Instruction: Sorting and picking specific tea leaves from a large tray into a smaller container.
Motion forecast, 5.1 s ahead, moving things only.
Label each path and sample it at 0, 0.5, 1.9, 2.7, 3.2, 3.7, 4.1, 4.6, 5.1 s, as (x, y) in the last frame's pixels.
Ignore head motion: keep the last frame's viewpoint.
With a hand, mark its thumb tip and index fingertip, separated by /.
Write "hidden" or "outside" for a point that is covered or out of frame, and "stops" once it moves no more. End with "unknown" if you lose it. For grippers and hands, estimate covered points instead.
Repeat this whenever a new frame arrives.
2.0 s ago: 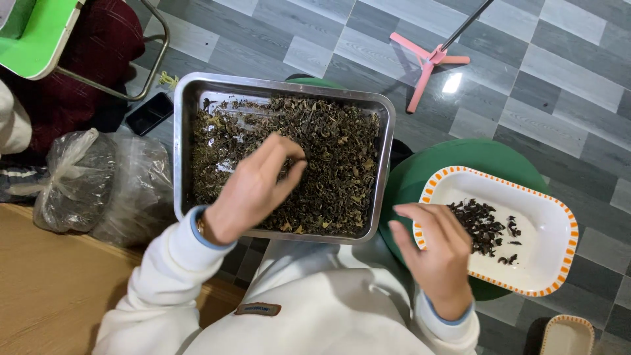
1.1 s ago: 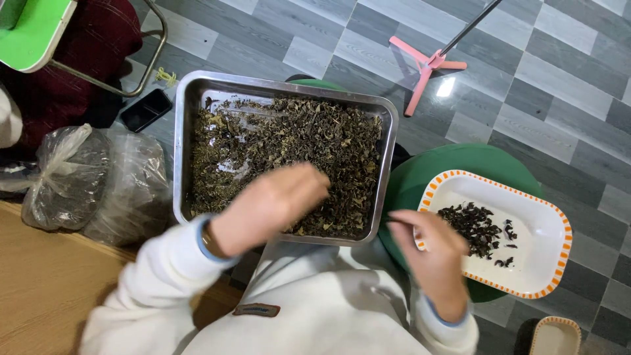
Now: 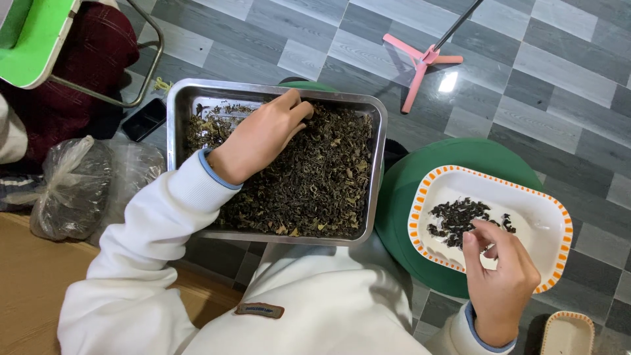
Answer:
dark dried tea leaf: hidden hidden hidden (299, 161) (304, 183) (298, 177) (305, 163) hidden hidden
left hand: (304, 124)/(306, 112) (295, 121)/(302, 115) (293, 122)/(301, 116) (294, 170)/(298, 159) (300, 188)/(309, 183) (296, 180)/(303, 170) (244, 157)/(272, 148) (335, 254)/(349, 192) (355, 263)/(355, 252)
right hand: (470, 234)/(479, 225) (464, 234)/(474, 224) (446, 230)/(455, 220) (408, 225)/(415, 214) (311, 181)/(302, 173) (304, 172)/(301, 174) (309, 165)/(305, 158) (342, 176)/(297, 170) (495, 216)/(478, 243)

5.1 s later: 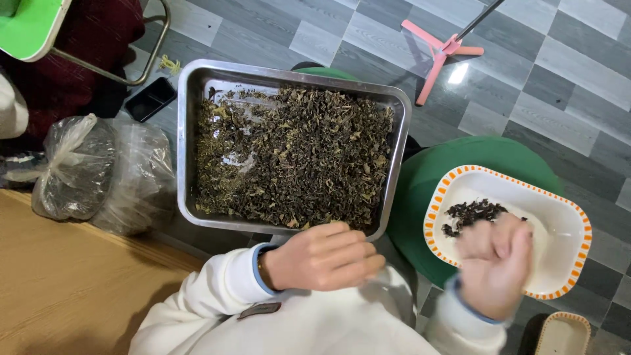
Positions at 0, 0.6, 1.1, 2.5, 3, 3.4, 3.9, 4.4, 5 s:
dark dried tea leaf: hidden hidden hidden hidden hidden hidden (329, 176) (338, 205) (510, 244)
left hand: (379, 267)/(380, 256) (276, 111)/(275, 103) (274, 108)/(275, 107) (327, 139)/(336, 133) (330, 138)/(337, 132) (332, 140)/(342, 132) (322, 176)/(329, 169) (330, 205)/(338, 202) (314, 154)/(307, 150)
right hand: (526, 228)/(504, 254) (509, 236)/(510, 232) (491, 237)/(496, 234) (508, 238)/(515, 232) (444, 221)/(452, 213) (437, 219)/(445, 212) (378, 204)/(380, 199) (343, 202)/(341, 203) (512, 250)/(521, 245)

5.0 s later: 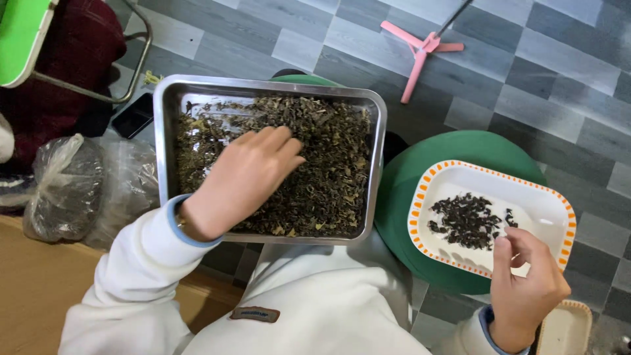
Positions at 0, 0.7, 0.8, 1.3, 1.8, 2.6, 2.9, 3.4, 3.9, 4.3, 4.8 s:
dark dried tea leaf: hidden hidden hidden (325, 152) (334, 207) hidden hidden hidden hidden hidden hidden
dark dried tea leaf: hidden hidden hidden hidden hidden hidden hidden hidden hidden (311, 150) (313, 180)
left hand: (297, 157)/(289, 153) (333, 144)/(325, 135) (331, 143)/(327, 135) (322, 150)/(322, 154) (329, 210)/(333, 207) (293, 179)/(293, 168) (307, 149)/(321, 135) (306, 141)/(318, 135) (316, 146)/(322, 135) (305, 152)/(311, 144) (303, 179)/(314, 172)
right hand: (504, 238)/(513, 233) (474, 231)/(483, 228) (472, 232)/(480, 227) (396, 208)/(400, 202) (340, 206)/(335, 206) (485, 226)/(499, 213) (392, 221)/(396, 203) (404, 222)/(409, 206) (400, 223)/(405, 206) (369, 206)/(368, 195) (354, 210)/(354, 201)

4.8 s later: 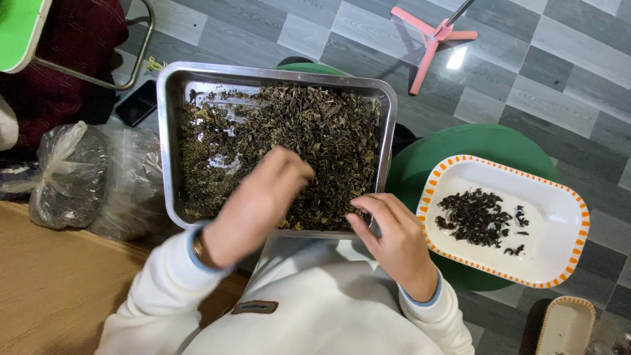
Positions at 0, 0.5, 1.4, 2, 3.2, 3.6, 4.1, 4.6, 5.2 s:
dark dried tea leaf: (311, 180) (361, 225) hidden hidden hidden hidden hidden hidden hidden
dark dried tea leaf: hidden hidden hidden hidden hidden (281, 172) (308, 177) (315, 183) (314, 180)
left hand: (301, 180)/(311, 173) (341, 233)/(349, 222) (271, 179)/(271, 174) (277, 177)/(278, 171) (279, 174)/(279, 167) (279, 172)/(280, 168) (301, 180)/(301, 173) (310, 184)/(311, 178) (306, 181)/(306, 176)
right hand: (352, 212)/(352, 203) (364, 230)/(369, 220) (326, 167)/(331, 162) (329, 160)/(327, 159) (328, 164)/(324, 154) (324, 157)/(324, 159) (318, 178)/(316, 176) (323, 183)/(321, 178) (322, 180)/(321, 174)

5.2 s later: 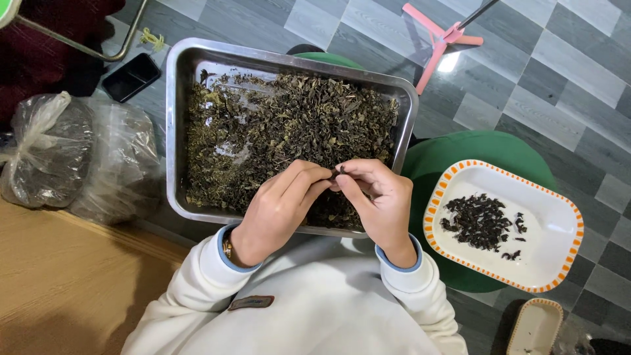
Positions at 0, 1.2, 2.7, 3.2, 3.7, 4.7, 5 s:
dark dried tea leaf: (334, 175) (516, 237) hidden hidden hidden hidden hidden
left hand: (328, 175)/(331, 170) (465, 241)/(464, 250) (320, 189)/(311, 179) (324, 178)/(319, 177) (330, 164)/(327, 163) (316, 145)/(315, 125) (317, 144)/(319, 128)
right hand: (340, 175)/(340, 169) (521, 237)/(525, 236) (336, 189)/(350, 184) (338, 184)/(345, 182) (355, 175)/(359, 170) (397, 181)/(377, 185) (401, 181)/(381, 188)

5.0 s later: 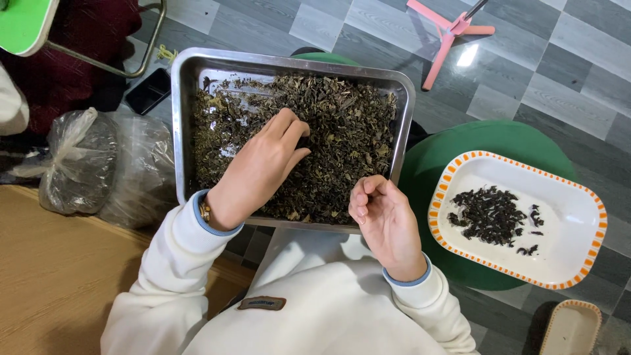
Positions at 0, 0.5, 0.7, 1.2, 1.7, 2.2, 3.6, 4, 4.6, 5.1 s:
dark dried tea leaf: hidden hidden (309, 147) (351, 199) hidden hidden hidden hidden hidden hidden
dark dried tea leaf: hidden hidden hidden hidden hidden hidden (317, 169) (331, 183) (324, 173) (323, 175)
left hand: (305, 149)/(305, 134) (305, 154)/(306, 141) (307, 153)/(309, 142) (344, 206)/(346, 199) (326, 192)/(332, 187) (309, 135)/(317, 120) (315, 174)/(315, 165) (328, 182)/(330, 176) (317, 174)/(315, 167) (311, 173)/(313, 167)
right hand: (390, 182)/(370, 189) (386, 185)/(369, 190) (385, 186)/(368, 191) (379, 191)/(352, 185) (480, 222)/(474, 238) (520, 228)/(522, 219) (376, 215)/(375, 203) (335, 192)/(332, 180) (333, 176)/(329, 171) (332, 174)/(328, 172)

